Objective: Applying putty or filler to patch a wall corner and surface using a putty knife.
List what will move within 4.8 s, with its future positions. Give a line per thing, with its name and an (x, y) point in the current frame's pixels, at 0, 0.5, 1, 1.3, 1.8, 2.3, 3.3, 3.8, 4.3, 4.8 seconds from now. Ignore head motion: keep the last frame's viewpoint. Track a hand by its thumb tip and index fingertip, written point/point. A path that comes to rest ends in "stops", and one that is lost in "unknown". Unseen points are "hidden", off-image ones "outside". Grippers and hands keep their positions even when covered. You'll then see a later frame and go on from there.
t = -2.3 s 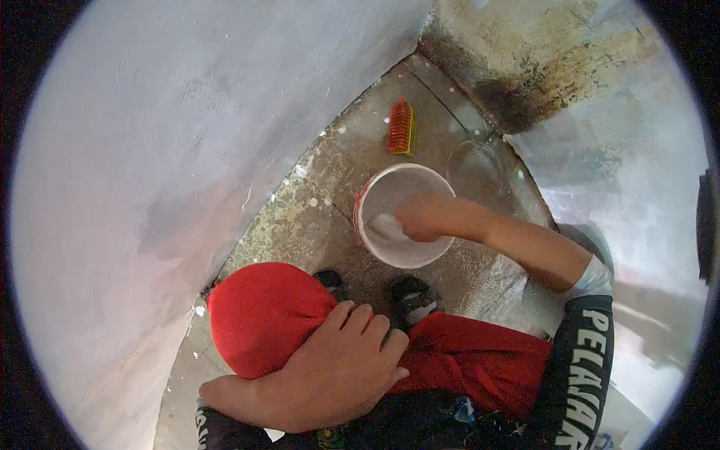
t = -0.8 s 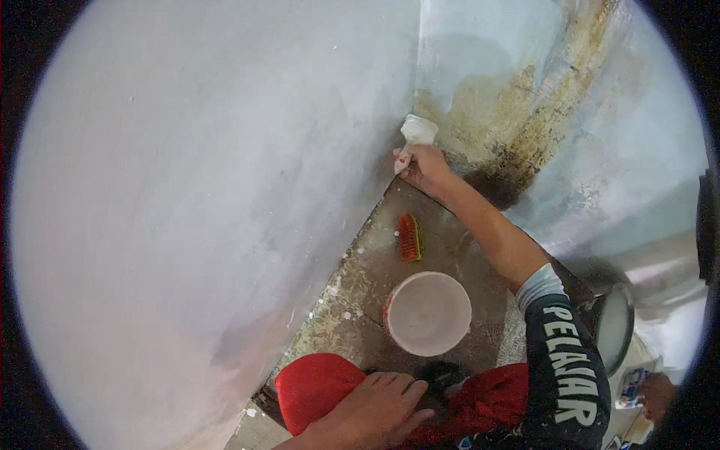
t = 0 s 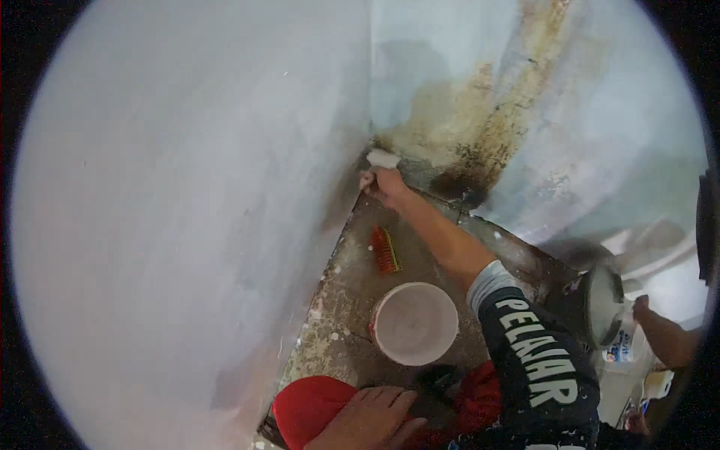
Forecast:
white paint-covered flat brush: (379, 164) (378, 124) (373, 151) (374, 120) (376, 157) (375, 163) (355, 194) (390, 172) (418, 166) (391, 173)
left hand: (423, 422)/(414, 393) (420, 419)/(411, 392) (429, 424)/(421, 396) (428, 427)/(419, 397) (427, 419)/(417, 388) (424, 414)/(414, 385) (412, 412)/(398, 384) (424, 404)/(415, 375) (432, 412)/(424, 383) (430, 406)/(421, 378)
right hand: (370, 160)/(366, 161) (365, 134)/(363, 138) (365, 150)/(363, 154) (367, 122)/(362, 125) (366, 159)/(363, 165) (369, 162)/(365, 166) (350, 193)/(348, 200) (384, 177)/(381, 182) (402, 163)/(401, 170) (393, 172)/(392, 178)

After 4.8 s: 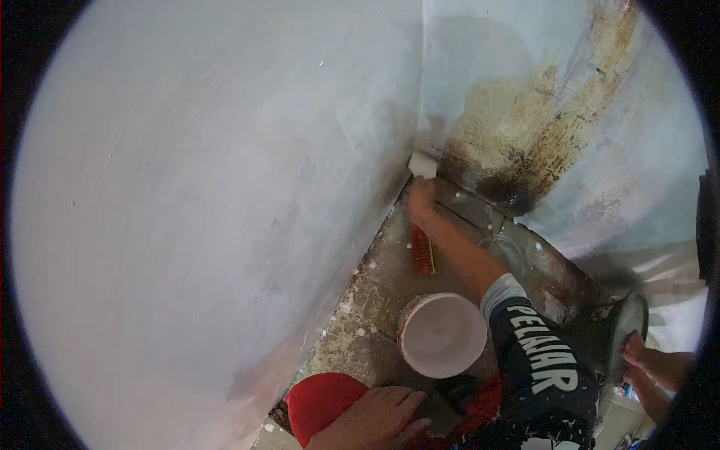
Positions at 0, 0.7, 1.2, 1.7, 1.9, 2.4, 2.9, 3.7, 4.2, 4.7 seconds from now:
white paint-covered flat brush: (422, 171) (417, 174) (406, 147) (407, 173) (402, 175) (406, 160) (413, 188) (430, 322) (416, 320) (412, 350)
left hand: (434, 426)/(430, 396) (430, 426)/(424, 397) (423, 428)/(416, 399) (431, 433)/(421, 404) (424, 436)/(414, 406) (430, 430)/(414, 411) (424, 436)/(411, 410) outside/(435, 430) stops
right hand: (424, 170)/(422, 176) (417, 172)/(414, 178) (397, 158)/(399, 158) (412, 171)/(404, 176) (404, 173)/(397, 181) (410, 164)/(402, 171) (421, 185)/(419, 194) (448, 316)/(454, 315) (434, 329)/(429, 326) (430, 346)/(430, 341)

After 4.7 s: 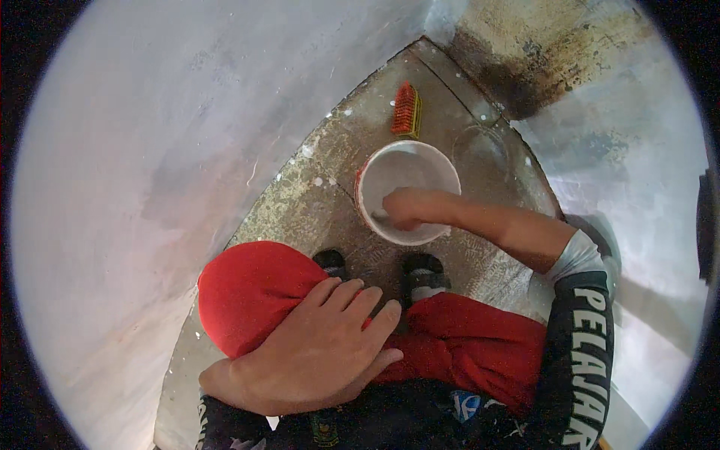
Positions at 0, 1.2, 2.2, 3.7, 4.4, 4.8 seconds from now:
white paint-covered flat brush: (382, 216) (456, 79) (438, 61) (441, 67) (449, 63) (464, 3)
left hand: (395, 356)/(391, 304) (378, 338)/(377, 290) (357, 317)/(363, 265) (361, 311)/(368, 262) (365, 323)/(368, 271) (365, 311)/(367, 262)
right hand: (403, 217)/(405, 214) (475, 107)/(461, 115) (425, 63)/(425, 60) (433, 63)/(425, 68) (438, 56)/(431, 58) (446, 6)/(444, 11)

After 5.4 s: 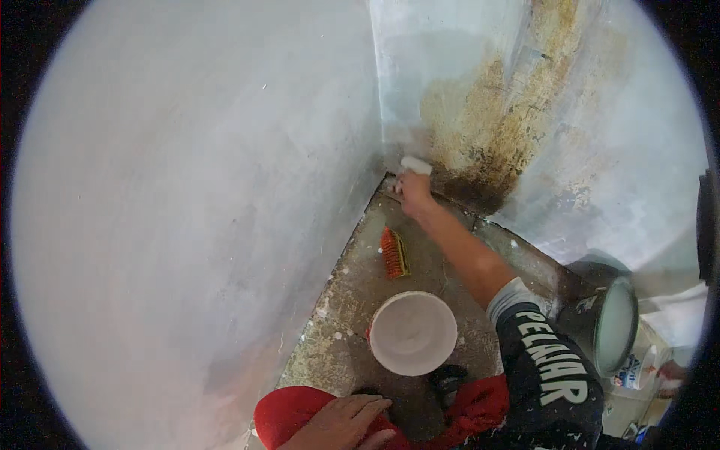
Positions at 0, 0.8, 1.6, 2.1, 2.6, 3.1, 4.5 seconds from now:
white paint-covered flat brush: (412, 170) (383, 191) (384, 174) (395, 169) (401, 181) (448, 229) (395, 348)
left hand: (389, 435)/(385, 403) (382, 432)/(376, 400) (382, 441)/(375, 409) (384, 433)/(377, 400) (385, 443)/(384, 411) outside/(398, 417) outside/(406, 429)
right hand: (398, 167)/(396, 168) (371, 187)/(367, 190) (374, 176)/(374, 178) (391, 172)/(386, 174) (404, 185)/(401, 188) (471, 230)/(469, 238) (412, 343)/(404, 339)

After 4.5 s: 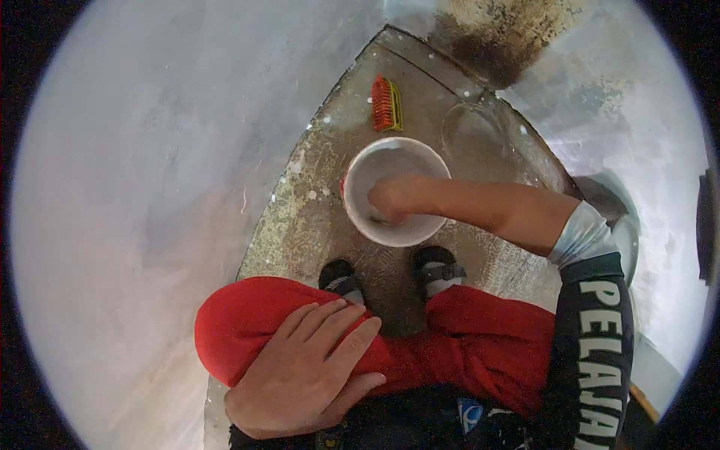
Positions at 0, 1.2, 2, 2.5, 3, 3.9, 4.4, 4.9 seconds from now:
white paint-covered flat brush: (377, 216) (416, 185) (444, 86) (420, 65) (413, 64) (423, 63) (423, 59) (429, 40)
left hand: (378, 383)/(378, 319) (361, 373)/(358, 315) (342, 368)/(354, 312) (322, 324)/(316, 271) (321, 314)/(315, 269) (339, 316)/(325, 273) (342, 314)/(326, 270) (335, 318)/(321, 275)
right hand: (397, 212)/(389, 206) (441, 170)/(450, 162) (440, 96)/(437, 94) (413, 65)/(406, 67) (403, 67)/(399, 67) (414, 65)/(406, 67) (414, 62)/(408, 63) (419, 44)/(415, 46)

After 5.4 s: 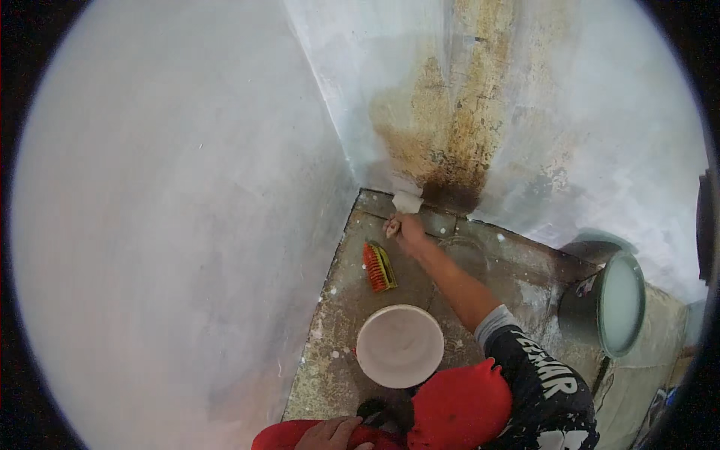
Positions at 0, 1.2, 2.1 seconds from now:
white paint-covered flat brush: (404, 207) (405, 170) (401, 179)
right hand: (393, 209)/(389, 215) (393, 181)/(397, 181) (399, 185)/(399, 187)

